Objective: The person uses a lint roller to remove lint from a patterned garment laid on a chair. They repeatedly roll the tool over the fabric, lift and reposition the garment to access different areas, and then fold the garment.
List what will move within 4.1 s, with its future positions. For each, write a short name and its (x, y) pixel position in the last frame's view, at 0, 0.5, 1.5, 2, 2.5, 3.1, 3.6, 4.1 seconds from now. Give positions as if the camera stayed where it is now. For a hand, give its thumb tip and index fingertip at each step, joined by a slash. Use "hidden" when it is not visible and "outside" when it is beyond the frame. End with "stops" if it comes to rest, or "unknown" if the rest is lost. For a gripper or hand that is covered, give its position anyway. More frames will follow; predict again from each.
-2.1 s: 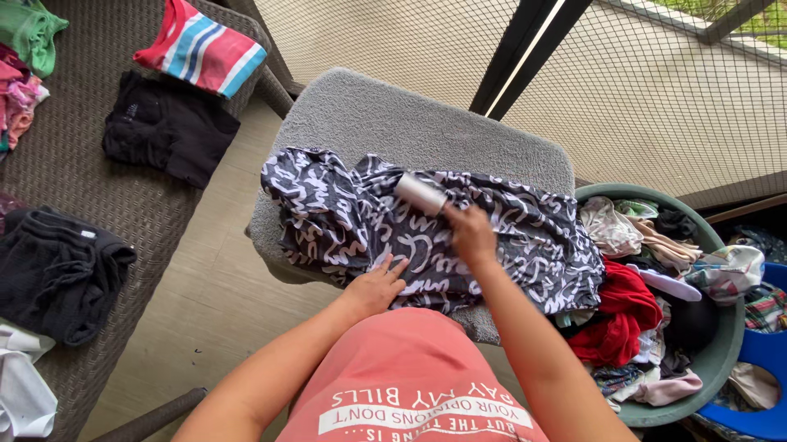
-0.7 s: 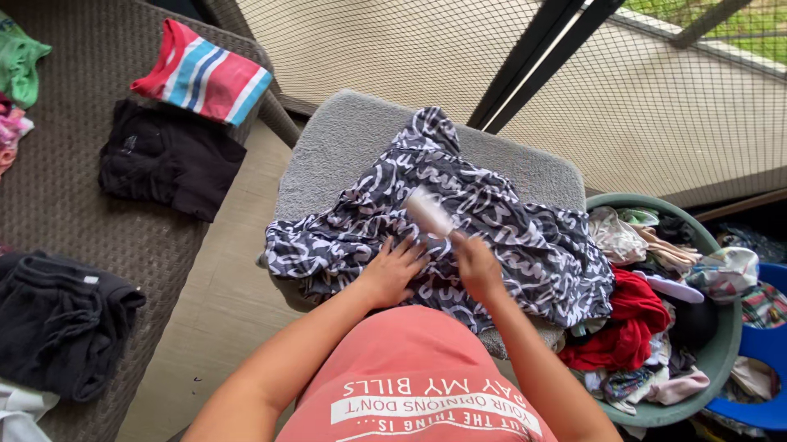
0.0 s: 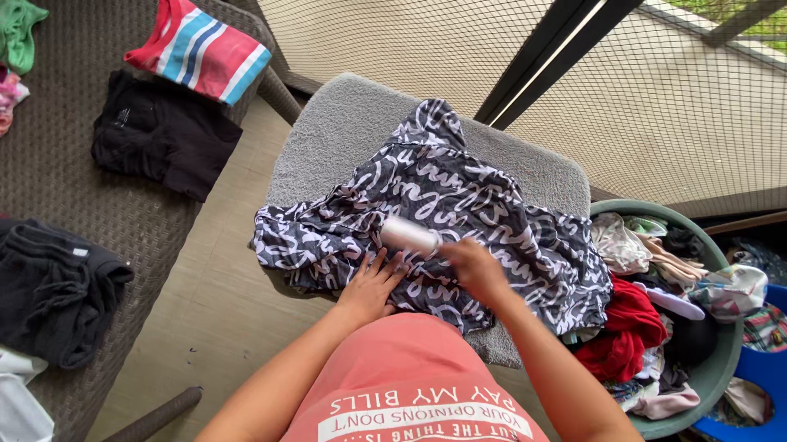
lint roller: (414, 238) (460, 117) (431, 245) (469, 223) (569, 174) (535, 267) (515, 195) (763, 202)
black and white patterned garment: (433, 228) (427, 229) (436, 231) (440, 235) (439, 232) (369, 231) (381, 246) (481, 127)
left hand: (393, 309)/(407, 265) (395, 304)/(400, 265) (386, 308)/(398, 263) (388, 295)/(395, 261) (423, 189)/(440, 171) (185, 131)/(191, 106) (242, 155)/(239, 147) (265, 90)/(266, 84)
right hand: (458, 253)/(446, 245) (472, 163)/(470, 153) (464, 261)/(457, 253) (489, 254)/(490, 248) (573, 226)/(578, 201) (529, 317)/(526, 311) (522, 245)/(523, 234) (702, 238)/(705, 232)

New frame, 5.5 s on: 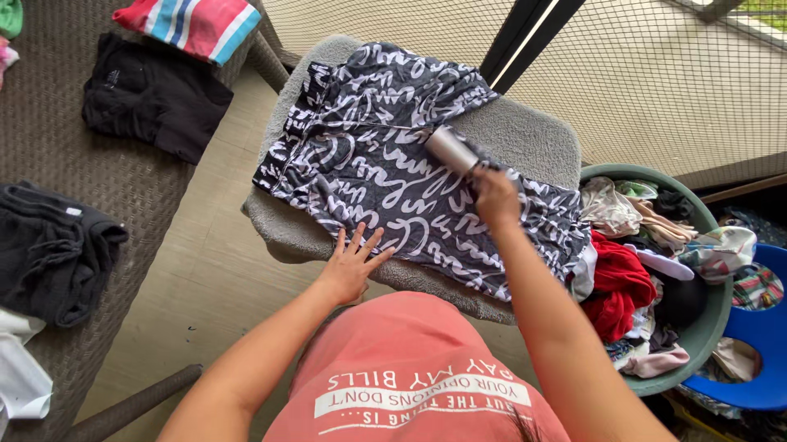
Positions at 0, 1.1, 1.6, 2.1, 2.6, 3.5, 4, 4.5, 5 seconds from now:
lint roller: (456, 153) (357, 220) (401, 112) (372, 96) (328, 164) (453, 121) (433, 209) (458, 215) (559, 148)
left hand: (364, 282)/(393, 248) (342, 269)/(341, 221) (335, 241)/(332, 237) (323, 248)/(324, 245) (304, 241)/(310, 230) (360, 275)/(376, 259) (395, 289)/(413, 266) (409, 298)/(428, 272) (416, 304)/(436, 274)
right hand: (483, 182)/(477, 177) (403, 234)/(390, 224) (422, 159)/(417, 152) (396, 131)/(391, 121) (365, 186)/(352, 176) (473, 162)/(470, 149) (463, 237)/(456, 226) (489, 249)/(483, 239) (565, 190)/(566, 177)

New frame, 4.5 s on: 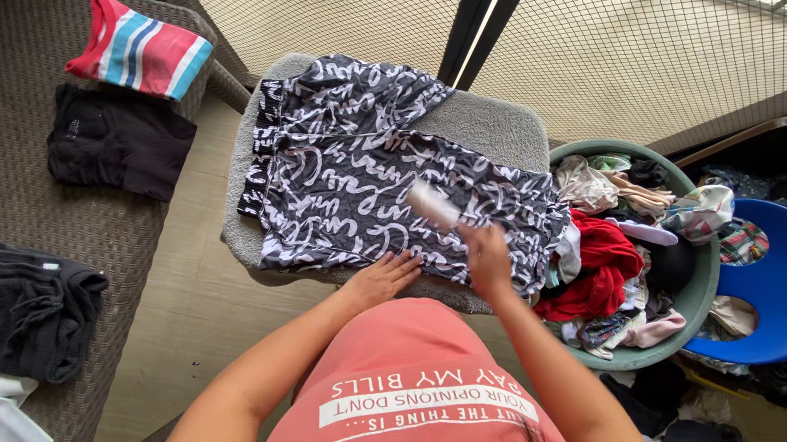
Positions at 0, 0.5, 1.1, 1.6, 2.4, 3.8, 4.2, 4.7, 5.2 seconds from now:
lint roller: (438, 207) (525, 129) (508, 173) (473, 121) (384, 82) (464, 154) (397, 236) (485, 118) (483, 169)
black and white patterned garment: (384, 182) (385, 177) (391, 176) (392, 180) (351, 155) (369, 174) stops
left hand: (402, 296)/(417, 268) (410, 301)/(425, 269) (418, 289)/(434, 254) (378, 252)/(376, 250) (246, 202)/(239, 193) (376, 318)/(397, 264) (389, 314)/(404, 262) (398, 306)/(410, 266) (415, 301)/(429, 270)
right hand: (472, 236)/(466, 227) (537, 169)/(536, 156) (534, 205)/(528, 195) (492, 161)/(494, 144) (403, 136)/(407, 128) (487, 187)/(481, 174) (442, 254)/(431, 240) (494, 163)/(491, 152) (506, 204)/(498, 192)

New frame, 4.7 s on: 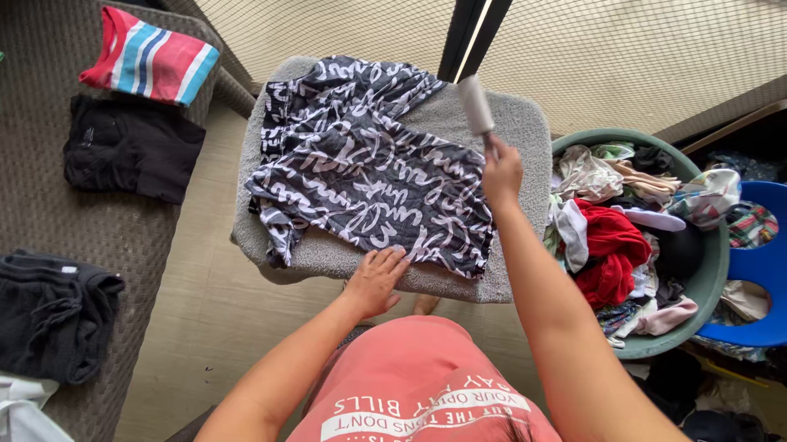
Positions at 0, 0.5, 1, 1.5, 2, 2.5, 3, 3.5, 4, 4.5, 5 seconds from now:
lint roller: (477, 110) (478, 161) (450, 238) (514, 165) (540, 146) (495, 212) (449, 246) (466, 175) (510, 116) (492, 217) (483, 149)
left hand: (399, 298)/(410, 258) (416, 293)/(429, 262) (450, 295)/(463, 268) (455, 300)/(470, 274) (454, 303)/(470, 279) (453, 301)/(468, 280) (451, 299)/(467, 280) (448, 292)/(459, 274) (424, 257)/(431, 236) (394, 128)/(394, 118) (379, 165)/(374, 162)
right hand: (488, 154)/(485, 144) (502, 195)/(494, 183) (488, 259)/(475, 245) (539, 211)/(532, 203) (554, 185)/(552, 170) (524, 243)/(515, 228) (492, 260)/(477, 250) (504, 209)/(496, 201) (517, 156)/(524, 143) (476, 260)/(478, 264) (460, 189)/(454, 188)

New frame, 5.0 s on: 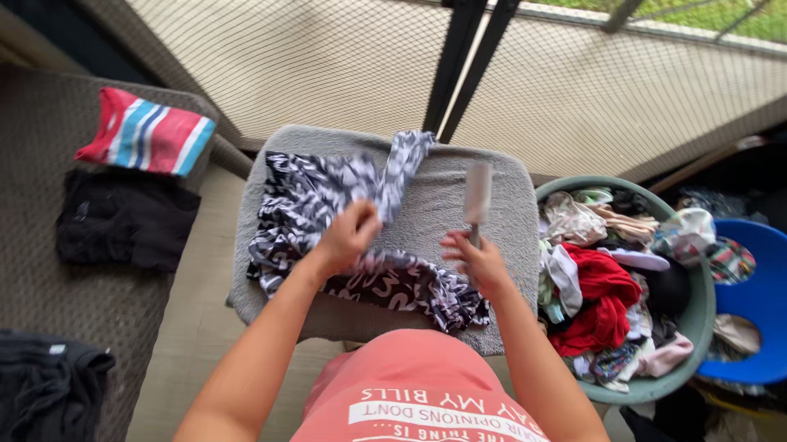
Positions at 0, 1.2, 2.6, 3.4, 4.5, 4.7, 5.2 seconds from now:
lint roller: (477, 198) (618, 26) (542, 202) (496, 233) (494, 168) (431, 237) (491, 164)
black and white patterned garment: (350, 236) (317, 186) (352, 233) (353, 231) (360, 233) (357, 246) (359, 240)
left hand: (376, 224)/(371, 220) (186, 188)/(178, 184) (431, 361)/(454, 310) (457, 351)/(475, 313) (427, 337)/(409, 283) (413, 333)/(404, 284) (397, 341)/(406, 285)
right hand: (457, 237)/(451, 235) (555, 69)/(556, 65) (541, 242)/(546, 230) (525, 271)/(520, 261) (509, 203)/(507, 192) (467, 259)/(460, 253) (496, 200)/(497, 190)

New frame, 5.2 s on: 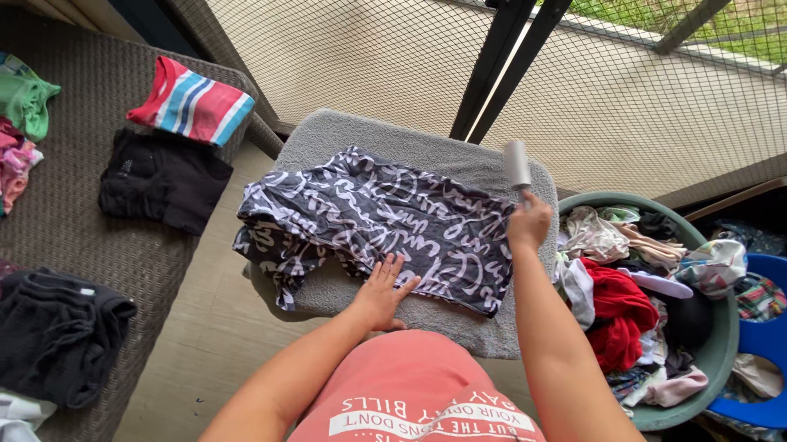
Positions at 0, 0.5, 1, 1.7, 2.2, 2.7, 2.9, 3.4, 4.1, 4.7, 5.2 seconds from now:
lint roller: (518, 169) (421, 248) (445, 218) (421, 178) (431, 145) (364, 208) (428, 141) (496, 198) (644, 235) (502, 178) (477, 213)
black and white patterned garment: (379, 227) (369, 228) (366, 232) (369, 230) (363, 227) (365, 232) (368, 229) (372, 237) (412, 275) (401, 272) (410, 279)
left hand: (403, 330)/(419, 277) (389, 311)/(410, 291) (367, 314)/(388, 268) (364, 306)/(359, 250) (357, 303)/(356, 251) (346, 300)/(350, 250) (348, 295)/(352, 251) (322, 247)/(323, 240) (428, 345)/(438, 333) (372, 327)/(381, 321) (346, 221)/(323, 187)
right hand: (518, 205)/(520, 196) (449, 277)/(443, 268) (465, 254)/(464, 249) (444, 214)/(442, 209) (451, 174)/(447, 166) (396, 230)/(388, 221) (442, 173)/(445, 164) (492, 232)/(506, 232) (618, 267)/(635, 269) (502, 215)/(508, 209) (474, 254)/(485, 253)

